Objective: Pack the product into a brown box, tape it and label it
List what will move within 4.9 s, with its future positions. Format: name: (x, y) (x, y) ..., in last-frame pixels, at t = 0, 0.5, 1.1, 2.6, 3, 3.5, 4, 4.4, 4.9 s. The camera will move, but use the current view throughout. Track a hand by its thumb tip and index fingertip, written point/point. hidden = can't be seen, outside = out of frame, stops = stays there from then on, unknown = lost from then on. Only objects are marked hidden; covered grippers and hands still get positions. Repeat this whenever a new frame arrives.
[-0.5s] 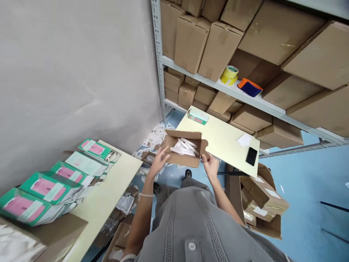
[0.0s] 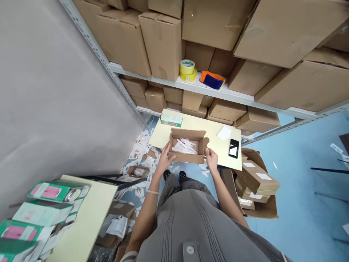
small brown cardboard box: (187, 146) (189, 136) (188, 138) (188, 135) stops
green and pink product box: (171, 120) (171, 120) (171, 120) (171, 120) (173, 121) (169, 121) (166, 115) (170, 120) (167, 127)
left hand: (175, 155)/(170, 143) (179, 143)/(176, 131) (176, 145)/(174, 131) (172, 120)/(168, 111) (166, 123)/(169, 116) (165, 125)/(163, 120) (158, 120)/(158, 113) (164, 124)/(162, 119) (164, 134)/(154, 126)

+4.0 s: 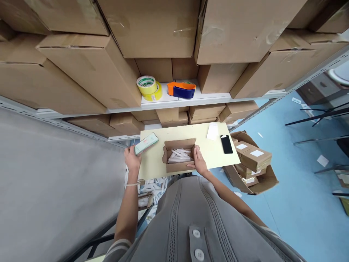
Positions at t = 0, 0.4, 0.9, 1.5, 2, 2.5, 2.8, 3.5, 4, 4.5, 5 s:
green and pink product box: (146, 143) (153, 144) (153, 152) (155, 150) (152, 151) (165, 140) (180, 152) (184, 155) (182, 155) (179, 154) (179, 154)
left hand: (140, 154)/(137, 147) (149, 154)/(144, 149) (153, 162)/(138, 158) (152, 163)/(144, 153) (150, 163)/(144, 158) (163, 157)/(151, 146) (170, 159)/(170, 149) (171, 161)/(174, 152) (172, 161)/(173, 152) (171, 171)/(164, 158) (166, 167)/(167, 154)
right hand: (188, 163)/(196, 148) (188, 162)/(196, 148) (188, 163)/(196, 148) (187, 164)/(194, 148) (187, 163)/(195, 148) (187, 164)/(195, 147) (186, 165)/(197, 147) (186, 165)/(199, 147) (189, 164)/(199, 147) (203, 161)/(201, 152) (201, 164)/(193, 150)

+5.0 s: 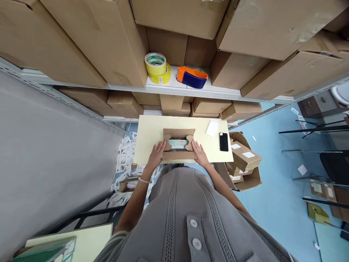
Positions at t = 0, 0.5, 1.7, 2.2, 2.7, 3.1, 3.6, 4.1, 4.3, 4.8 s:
orange and blue tape dispenser: (193, 77) (193, 77) (193, 77) (193, 77) (193, 77) (190, 77) (189, 75) (191, 132) (190, 134) (188, 135)
left hand: (163, 155)/(165, 142) (167, 149)/(166, 142) (166, 146)/(162, 138) (178, 152)/(181, 140) (174, 147)/(182, 135) (174, 146)/(182, 136) (172, 146)/(181, 137) (172, 147)/(181, 137) (174, 147)/(181, 138) (177, 134)/(178, 136)
right hand: (197, 157)/(192, 142) (191, 148)/(191, 140) (182, 151)/(179, 142) (184, 152)/(187, 140) (187, 145)/(186, 134) (197, 75)/(197, 70) (191, 74)/(195, 77) (193, 119)/(196, 129) (194, 124)/(195, 134) (192, 125)/(194, 135)

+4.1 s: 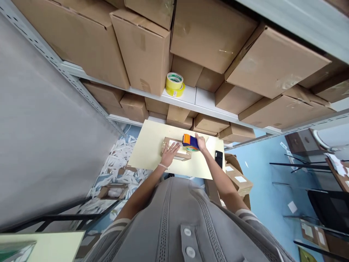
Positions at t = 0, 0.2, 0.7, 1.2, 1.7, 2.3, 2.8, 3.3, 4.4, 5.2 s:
orange and blue tape dispenser: (191, 143) (189, 145) (187, 145) (184, 145) (175, 144) (176, 145) (175, 145) (175, 144) (202, 154) (199, 162)
left hand: (171, 154)/(181, 146) (173, 155)/(181, 147) (179, 142)/(179, 144) (176, 142)/(173, 144) (159, 139)/(155, 143) (163, 141)/(163, 143) (163, 149)/(163, 140) (168, 156)/(174, 137) stops
right hand: (196, 131)/(197, 140) (195, 136)/(195, 146) (194, 136)/(194, 146) (190, 137)/(190, 147) (181, 136)/(182, 144) (181, 136)/(182, 144) (181, 136)/(182, 144) (181, 136)/(183, 143) (208, 148)/(209, 153) (205, 155)/(207, 159)

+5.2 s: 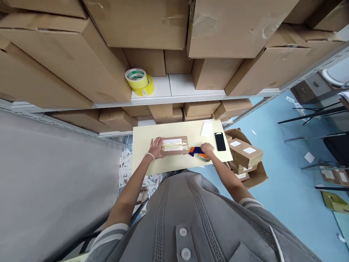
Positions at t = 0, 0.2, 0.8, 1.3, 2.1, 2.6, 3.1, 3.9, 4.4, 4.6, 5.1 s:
small brown cardboard box: (174, 146) (174, 146) (173, 147) (173, 145) (174, 152) (174, 152) (173, 153) (174, 146) (175, 147) (173, 150) (176, 153)
orange and blue tape dispenser: (198, 152) (210, 142) (167, 89) (170, 87) stops
left hand: (164, 157)/(164, 139) (164, 157)/(163, 138) (163, 159)/(164, 139) (163, 152)/(150, 139) (160, 155)/(160, 151) (161, 153)/(159, 151) (164, 167)/(162, 159) (161, 155)/(159, 150) (160, 157)/(160, 152) (159, 155)/(158, 149) (165, 160)/(159, 145)
right hand: (202, 144)/(205, 147) (214, 132)/(216, 141) (168, 88)/(171, 87) (192, 133)/(193, 127) (187, 149)/(186, 152) (186, 148)/(186, 149) (189, 162)/(186, 156) (191, 147)/(189, 144) (189, 155)/(186, 150) (189, 153)/(188, 148) (191, 148)/(196, 144)

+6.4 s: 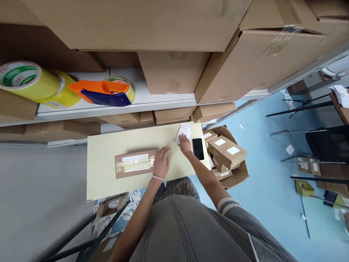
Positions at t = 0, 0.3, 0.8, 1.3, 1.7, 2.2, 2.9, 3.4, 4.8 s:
folded strip of white labels: (184, 132) (185, 131) (187, 130) (185, 136) (184, 136) (183, 135) (181, 140) (163, 170) (163, 170)
single white shipping label: (182, 136) (182, 137) (184, 142) (178, 164) (175, 164) (173, 167) (160, 176) (119, 181) outside
left hand: (169, 156)/(171, 148) (175, 159)/(178, 153) (180, 140)/(180, 144) (180, 154)/(179, 154) (174, 156)/(175, 158) (170, 157)/(170, 161) (155, 163)/(155, 167) (109, 184)/(117, 176) (14, 237)/(27, 232)
right hand: (179, 144)/(179, 136) (186, 140)/(183, 141) (186, 154)/(184, 155) (184, 147)/(180, 145) (173, 148)/(173, 151) (181, 139)/(178, 141) (182, 139)/(186, 142) (143, 179)/(142, 182) outside

